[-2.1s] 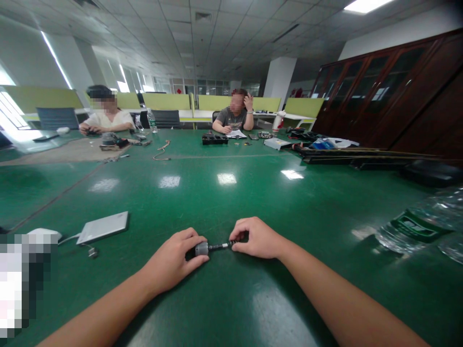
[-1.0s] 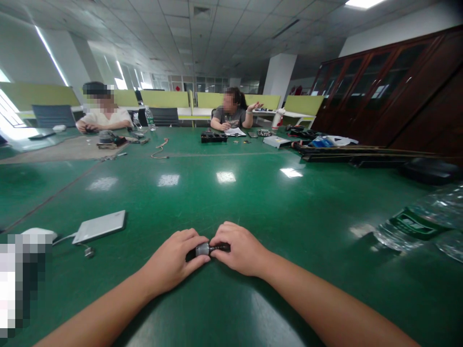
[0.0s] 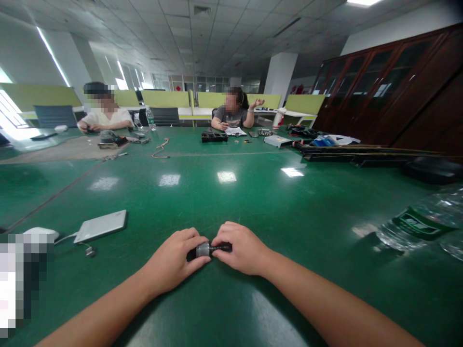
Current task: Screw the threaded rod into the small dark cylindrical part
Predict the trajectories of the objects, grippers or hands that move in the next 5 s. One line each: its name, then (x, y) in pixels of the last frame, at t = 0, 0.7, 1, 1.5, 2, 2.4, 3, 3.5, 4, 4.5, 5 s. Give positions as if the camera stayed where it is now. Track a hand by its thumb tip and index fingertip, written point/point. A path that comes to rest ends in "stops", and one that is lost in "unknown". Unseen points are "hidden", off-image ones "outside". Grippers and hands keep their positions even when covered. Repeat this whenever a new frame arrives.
small dark cylindrical part: (223, 247) (226, 247) (230, 245) (240, 239) (221, 245) (222, 246) (222, 248) (223, 249) (225, 249) (232, 246) (241, 236)
right hand: (214, 253)/(211, 250) (218, 253)/(216, 250) (223, 250)/(221, 249) (234, 247)/(231, 244) (214, 252)/(209, 248) (214, 253)/(209, 248) (214, 253)/(209, 250) (215, 254)/(210, 251) (219, 255)/(213, 251) (225, 252)/(221, 250) (237, 243)/(233, 241)

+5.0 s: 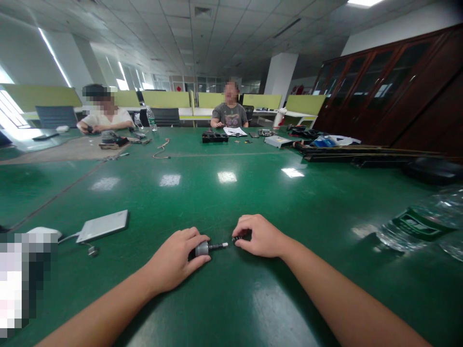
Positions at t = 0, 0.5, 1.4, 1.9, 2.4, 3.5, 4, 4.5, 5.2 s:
small dark cylindrical part: (242, 236) (223, 247) stops
right hand: (238, 243)/(234, 241) (214, 255)/(210, 250) (216, 254)/(210, 250) (218, 255)/(212, 251) (222, 255)/(216, 252) (219, 252)/(215, 247) stops

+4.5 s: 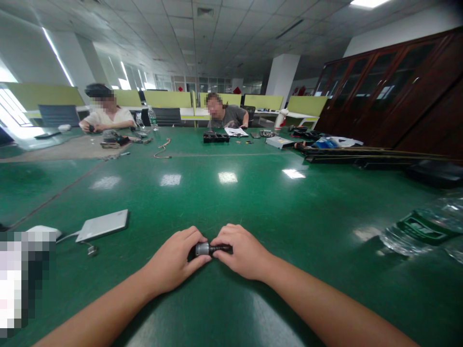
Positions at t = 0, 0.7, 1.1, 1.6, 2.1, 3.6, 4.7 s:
right hand: (214, 254)/(211, 249) (217, 256)/(213, 249) (218, 254)/(215, 250) (220, 254)/(217, 250) (223, 251)/(221, 248) (217, 255)/(213, 250) (218, 256)/(213, 252)

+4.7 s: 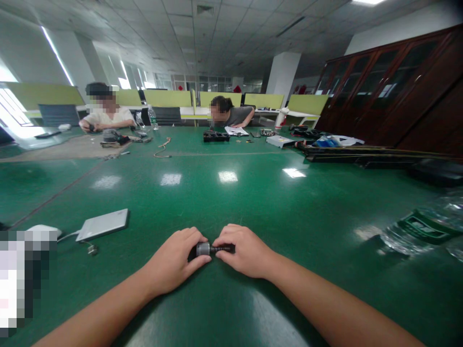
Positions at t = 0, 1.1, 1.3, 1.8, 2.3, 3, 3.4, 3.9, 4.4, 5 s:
small dark cylindrical part: (226, 248) (227, 248) (228, 248) (231, 246) (238, 241) (223, 246) (224, 246) (225, 247) (226, 248) (228, 248)
left hand: (209, 257)/(208, 249) (209, 258)/(208, 249) (209, 258)/(208, 248) (208, 255)/(208, 246) (207, 255)/(208, 246) (208, 255)/(215, 234) (208, 257)/(207, 248) stops
right hand: (218, 255)/(213, 251) (219, 257)/(217, 252) (221, 255)/(218, 251) (226, 252)/(222, 249) (232, 247)/(228, 245) (216, 253)/(212, 249) (216, 253)/(211, 248) (216, 254)/(212, 250) (218, 254)/(214, 250) (222, 255)/(217, 251)

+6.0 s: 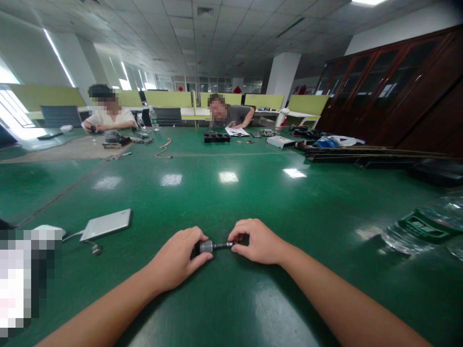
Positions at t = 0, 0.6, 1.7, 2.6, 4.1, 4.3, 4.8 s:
small dark cylindrical part: (239, 241) (240, 238) (227, 246) (230, 248) (245, 233) (243, 238) (231, 243)
left hand: (210, 255)/(208, 247) (208, 251)/(205, 246) (213, 255)/(217, 246) (213, 259)/(216, 249) (211, 252)/(213, 245) stops
right hand: (234, 248)/(230, 246) (233, 245)/(229, 241) (217, 254)/(213, 248) (222, 256)/(217, 253) (239, 238)/(236, 236) (237, 243)/(233, 241) (225, 251)/(219, 245)

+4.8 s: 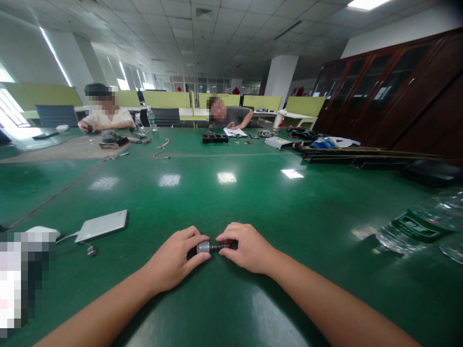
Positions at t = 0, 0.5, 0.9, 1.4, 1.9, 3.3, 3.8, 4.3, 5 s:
small dark cylindrical part: (228, 244) (224, 247) (223, 248) (223, 249) (225, 250) (233, 244) (239, 239) (236, 242) (223, 248)
right hand: (222, 252)/(216, 246) (217, 253)/(211, 248) (216, 253)/(212, 249) (214, 256)/(211, 252) (216, 256)/(212, 251) (225, 250)/(221, 247) (232, 243)/(229, 241) (227, 250)/(222, 246) (214, 255)/(210, 250)

